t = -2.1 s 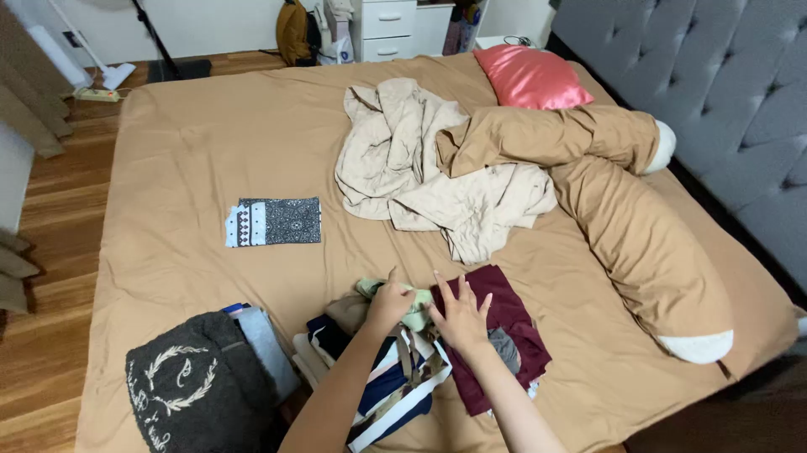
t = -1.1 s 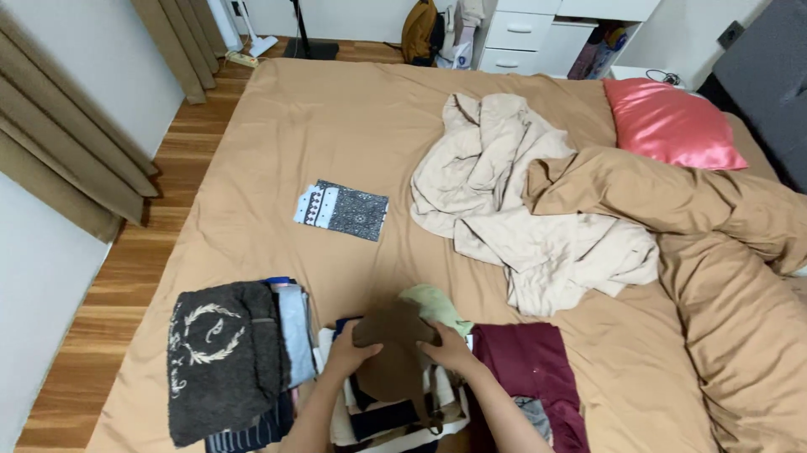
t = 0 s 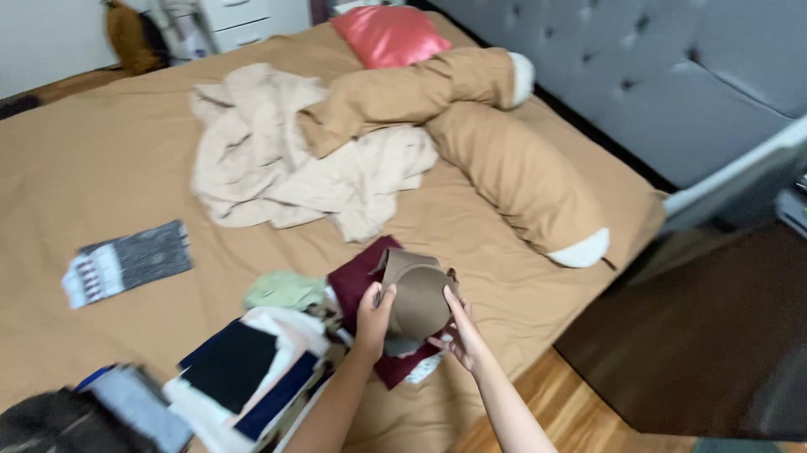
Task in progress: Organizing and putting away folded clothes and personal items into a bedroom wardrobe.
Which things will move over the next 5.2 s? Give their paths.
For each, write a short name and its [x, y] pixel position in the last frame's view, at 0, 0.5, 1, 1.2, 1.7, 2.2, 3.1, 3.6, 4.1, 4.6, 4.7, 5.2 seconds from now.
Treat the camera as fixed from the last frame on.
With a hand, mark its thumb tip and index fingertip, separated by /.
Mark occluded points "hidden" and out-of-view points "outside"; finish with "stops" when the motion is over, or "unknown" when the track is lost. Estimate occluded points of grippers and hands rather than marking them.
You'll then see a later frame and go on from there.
brown bra: [417, 296] [516, 264] [494, 253] [496, 253] [495, 238] stops
light green lace bra: [284, 292] [284, 292] [284, 292] [284, 292] [284, 292] [294, 291] [511, 255] [507, 281] [507, 264] [508, 276] stops
gray underwear: [401, 344] [401, 344] [401, 344] [401, 344] [401, 344] [401, 344] [401, 344] [401, 344] [401, 344] [398, 329] [397, 328] [410, 304]
left hand: [392, 286]/[388, 296] [496, 257]/[487, 254] [485, 280]/[478, 265] [482, 285]/[477, 270] [362, 261]/[352, 252] [283, 283]/[240, 295] [493, 254]/[479, 232] [511, 272]/[502, 254] [460, 268]/[456, 253] [383, 344]/[353, 336] [384, 346]/[353, 339] [395, 305]/[388, 303]
right hand: [449, 291]/[450, 292] [533, 262]/[547, 251] [505, 271]/[509, 255] [492, 278]/[491, 263] [424, 263]/[426, 241] [343, 279]/[347, 257] [527, 264]/[528, 256] [511, 296]/[508, 300] [489, 274]/[504, 258] [397, 335]/[409, 313] [395, 336]/[408, 312] [419, 302]/[429, 287]

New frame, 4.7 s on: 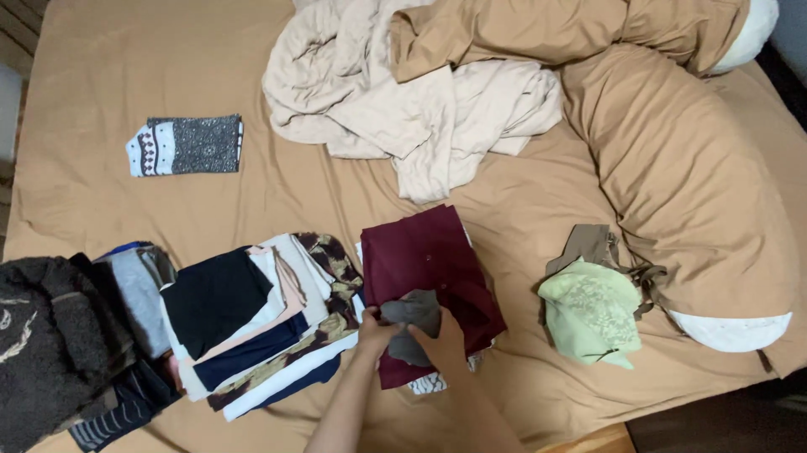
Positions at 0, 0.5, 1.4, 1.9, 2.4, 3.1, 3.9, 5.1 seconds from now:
gray underwear: [411, 323] [420, 316] [448, 315] [427, 331] [414, 306] [423, 341] [427, 289] [489, 326]
left hand: [399, 327]/[369, 304] [412, 300]/[410, 290] [447, 346]/[402, 289] [442, 300]/[457, 264] [411, 285]/[409, 273] [375, 383]/[376, 370] [418, 309]/[403, 288] [470, 320]/[474, 303]
right hand: [408, 328]/[437, 305] [444, 309]/[470, 290] [469, 303]/[489, 279] [465, 320]/[470, 279] [438, 326]/[450, 289] [484, 380]/[479, 360] [429, 297]/[439, 270] [491, 315]/[482, 314]

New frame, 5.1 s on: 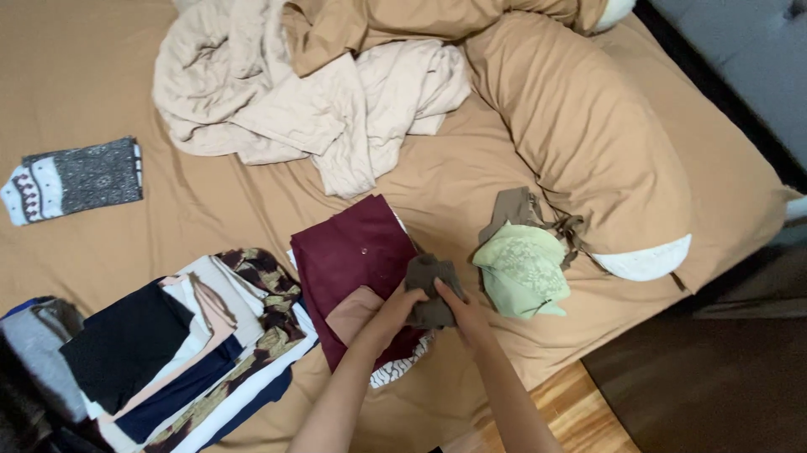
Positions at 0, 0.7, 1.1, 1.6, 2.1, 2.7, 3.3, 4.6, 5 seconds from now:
gray underwear: [431, 289] [459, 287] [448, 229] [442, 235] [439, 256] stops
pink underwear: [356, 315] [356, 315] [376, 318] [374, 324] [377, 319] [441, 238] [439, 227] stops
left hand: [422, 291]/[425, 275] [450, 288]/[437, 271] [371, 280]/[361, 272] [375, 319]/[363, 309] [382, 320]/[374, 306] [428, 235]/[416, 230] [409, 245]/[407, 241] [474, 267]/[452, 251] [490, 257]/[490, 263]
right hand: [442, 282]/[435, 285] [460, 282]/[455, 283] [454, 219]/[443, 226] [439, 242]/[467, 222] [386, 319]/[391, 292] [449, 263]/[444, 257] [438, 231]/[465, 225] [513, 256]/[538, 256] [534, 278]/[524, 275]

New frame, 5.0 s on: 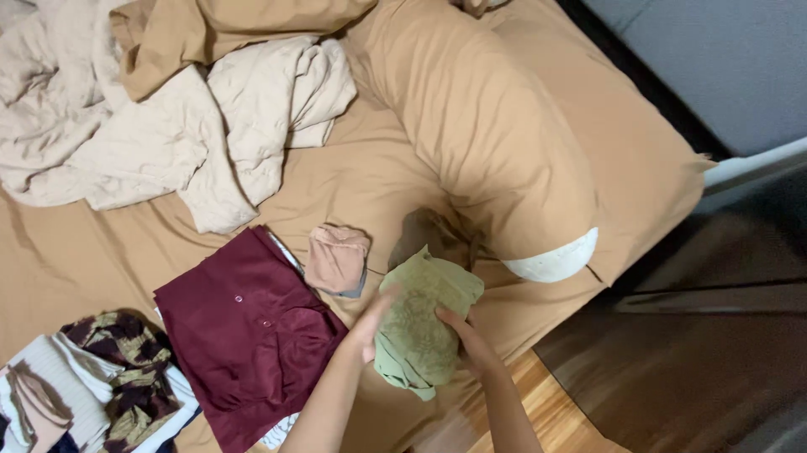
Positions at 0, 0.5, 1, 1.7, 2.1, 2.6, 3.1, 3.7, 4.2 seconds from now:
brown bra: [429, 239] [411, 270] [422, 279] [411, 276] [411, 276] [415, 272] [426, 277] hidden hidden
light green lace bra: [422, 321] [423, 344] [403, 352] [394, 358] [396, 342] [394, 340] [394, 333] [477, 425] outside
left hand: [393, 289]/[403, 291] [374, 283]/[402, 301] [380, 323]/[367, 310] [389, 322]/[378, 307] [369, 308]/[363, 303] [389, 311]/[355, 307] [392, 324]/[375, 312] [477, 410]/[481, 378] outside
right hand: [443, 309]/[441, 300] [440, 343]/[445, 330] [418, 360]/[442, 335] [413, 342]/[422, 330] [423, 317]/[448, 299] [409, 319]/[438, 304] [419, 319]/[440, 316] [505, 403]/[508, 378] outside

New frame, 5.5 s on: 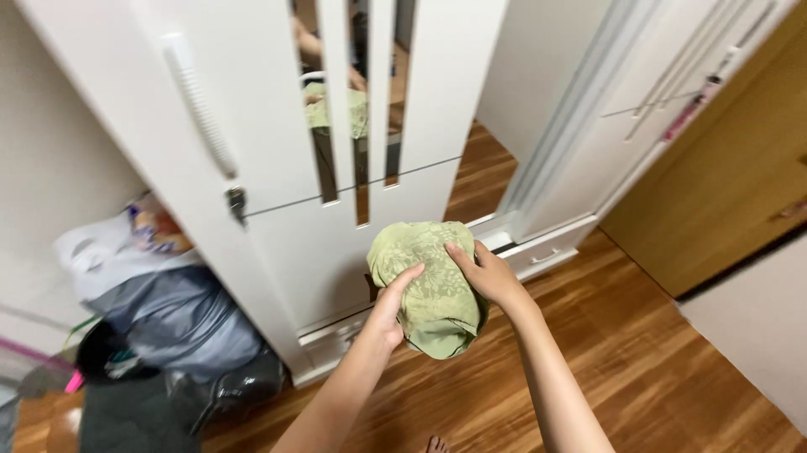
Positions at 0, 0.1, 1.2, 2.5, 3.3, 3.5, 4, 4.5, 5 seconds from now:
light green lace bra: [426, 287] [450, 269] [489, 173] [523, 190] [556, 177] [553, 159] [540, 102] [486, 72] [474, 2]
mirrored wardrobe door: [523, 107] [523, 107] [551, 41] [648, 100] [714, 126] [641, 21] stops
left hand: [420, 265]/[425, 269] [440, 244]/[445, 250] [480, 153]/[473, 170] [513, 167]/[507, 181] [550, 154]/[542, 168] [548, 137]/[535, 150] [544, 81]/[528, 85] [489, 62]/[469, 70] outside
right hand: [450, 245]/[461, 245] [472, 225]/[485, 230] [482, 40]/[483, 39] [637, 120]/[657, 116] [751, 147]/[789, 144] [711, 126]/[768, 110] [559, 106]/[556, 99] [512, 58]/[502, 42] outside

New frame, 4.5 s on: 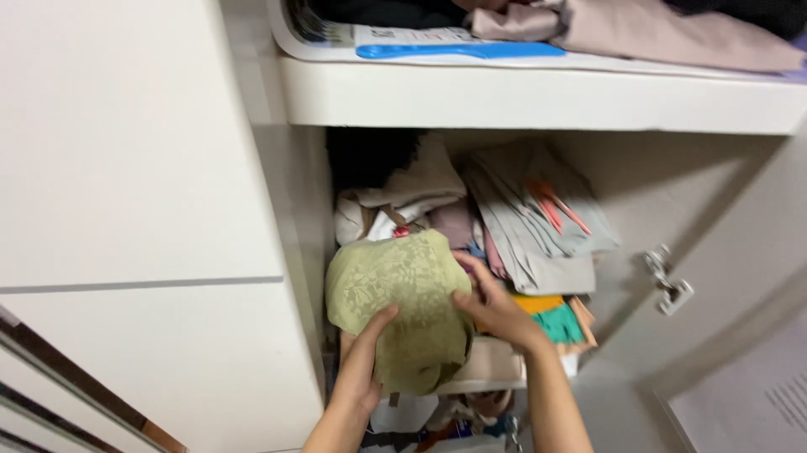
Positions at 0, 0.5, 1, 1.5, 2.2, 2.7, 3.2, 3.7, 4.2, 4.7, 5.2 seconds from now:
light green lace bra: [403, 308] [419, 197] [430, 204] [489, 206] [486, 192] [441, 202] [386, 135] [387, 103] [394, 122] [399, 109] [401, 126]
black lace garment: [372, 155] [372, 155] [372, 155] [392, 150] [426, 293] [463, 286] stops
left hand: [392, 308]/[382, 296] [402, 180]/[343, 175] [398, 190]/[368, 173] [374, 166]/[360, 146] [407, 312]/[408, 290] [402, 180]/[364, 175] [385, 132]/[322, 137] [399, 157]/[355, 124] [388, 154]/[379, 133] [388, 173]/[377, 137] [383, 174]/[366, 146]
right hand: [455, 296]/[454, 258] [449, 179]/[469, 153] [447, 202]/[437, 199] [508, 200]/[505, 188] [502, 183]/[510, 172] [456, 209]/[473, 183] [411, 108]/[435, 78] [397, 145]/[404, 101] [396, 142]/[389, 112] [400, 155]/[402, 121] [392, 162]/[388, 131]

